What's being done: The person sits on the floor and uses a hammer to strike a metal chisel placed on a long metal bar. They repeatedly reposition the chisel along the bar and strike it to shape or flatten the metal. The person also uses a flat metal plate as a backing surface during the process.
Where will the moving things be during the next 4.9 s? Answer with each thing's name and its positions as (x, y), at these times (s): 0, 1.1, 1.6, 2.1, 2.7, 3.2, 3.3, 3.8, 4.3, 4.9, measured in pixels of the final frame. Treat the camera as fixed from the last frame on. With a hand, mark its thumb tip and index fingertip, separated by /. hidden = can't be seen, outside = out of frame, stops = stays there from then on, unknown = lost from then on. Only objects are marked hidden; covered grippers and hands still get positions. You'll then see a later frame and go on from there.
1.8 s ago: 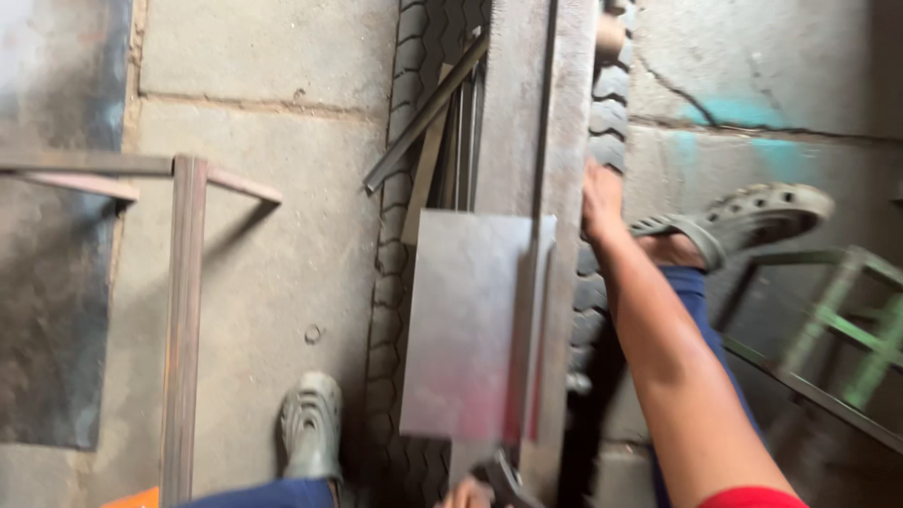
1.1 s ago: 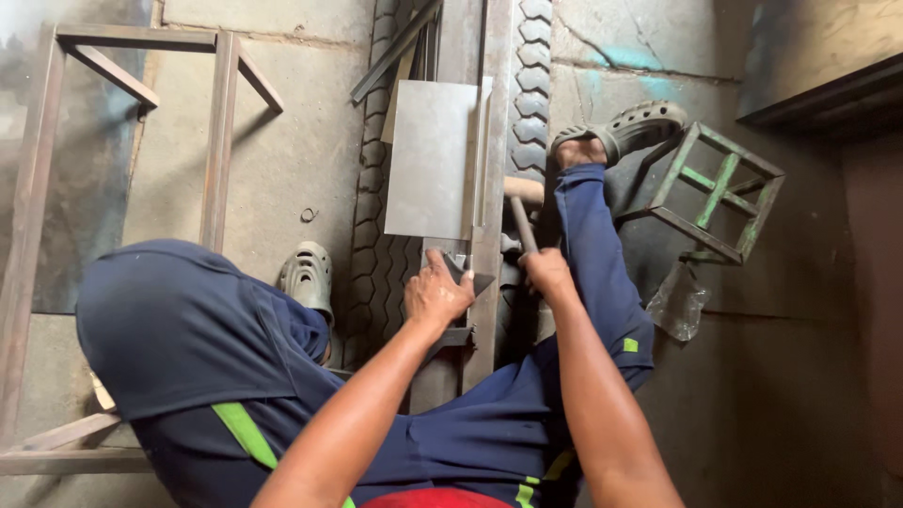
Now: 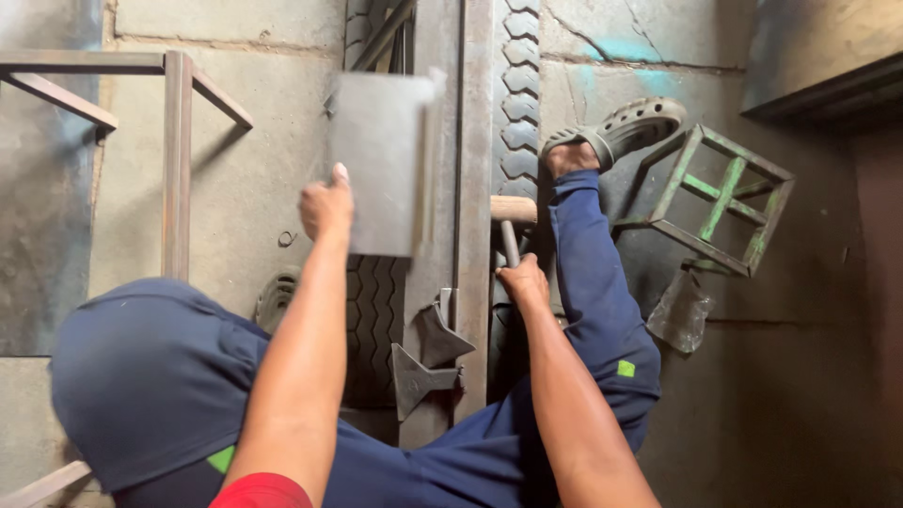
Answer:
wooden mallet: (509, 222) (521, 176) (442, 165) (540, 121) (486, 54) (509, 32) (422, 57) (472, 110) (438, 133) (448, 157)
flat metal sheet with folded edge: (381, 164) (379, 129) (377, 130) (379, 138) (373, 146) (372, 145) (369, 136) (373, 132) (374, 131) (374, 149)
left hand: (339, 168)/(339, 201) (386, 155)/(345, 167) (386, 154)/(343, 164) (389, 164)/(346, 173) (382, 170)/(340, 177) (383, 169)/(341, 176) (380, 163)/(342, 173) (381, 155)/(339, 164) (380, 159)/(340, 165) (380, 174)/(338, 181)
right hand: (498, 269)/(524, 263) (448, 270)/(459, 263) (431, 256)/(438, 260) (450, 218)/(460, 215) (450, 166)/(452, 170) (439, 130)/(446, 123) (429, 131)/(435, 135) (439, 195)/(445, 201) (429, 210)/(438, 217) (426, 241)/(443, 245)

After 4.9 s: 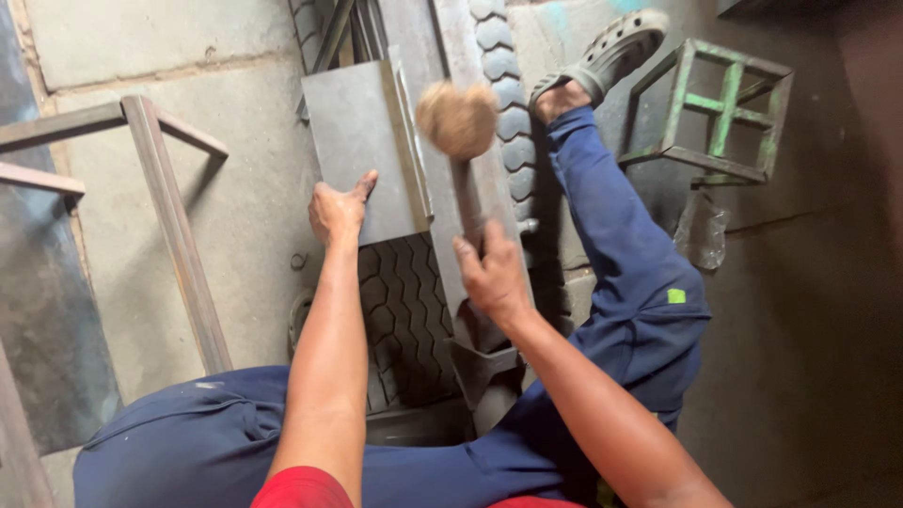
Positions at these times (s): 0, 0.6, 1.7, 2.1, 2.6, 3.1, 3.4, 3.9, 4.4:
wooden mallet: (459, 144) (488, 173) (461, 169) (451, 183) (474, 168) (448, 203) (508, 165) (478, 182) (524, 155)
flat metal sheet with folded edge: (367, 151) (362, 154) (376, 172) (383, 174) (382, 175) (373, 164) (374, 147) (377, 143) (374, 138)
left hand: (376, 175)/(332, 192) (373, 176)/(329, 195) (383, 189)/(343, 209) (390, 194)/(348, 211) (390, 194)/(351, 214) (382, 184)/(343, 202) (383, 171)/(344, 189) (385, 160)/(341, 177) (382, 169)/(337, 186)
right hand: (453, 235)/(469, 235) (481, 257)/(485, 258) (467, 255)/(477, 256) (468, 266)/(482, 253) (480, 263)/(494, 261) (468, 288)/(486, 263) (502, 262)/(506, 251) (480, 273)/(483, 266) (490, 251)/(495, 244)

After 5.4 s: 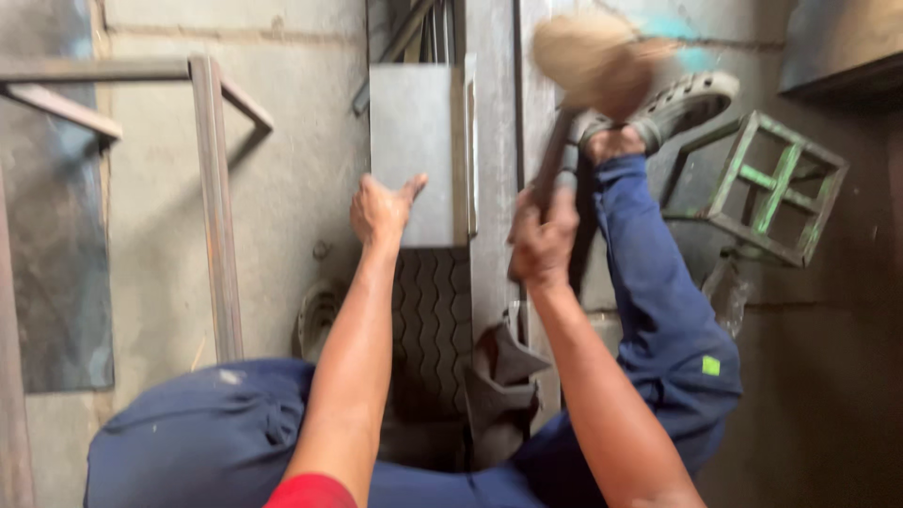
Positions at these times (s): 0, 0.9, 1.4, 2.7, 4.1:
wooden mallet: (586, 87) (526, 54) (497, 107) (514, 212) (524, 79)
right hand: (517, 197)/(518, 196) (502, 143)/(505, 155) (496, 182)/(501, 195) (505, 301)/(507, 307) (500, 169)/(505, 183)

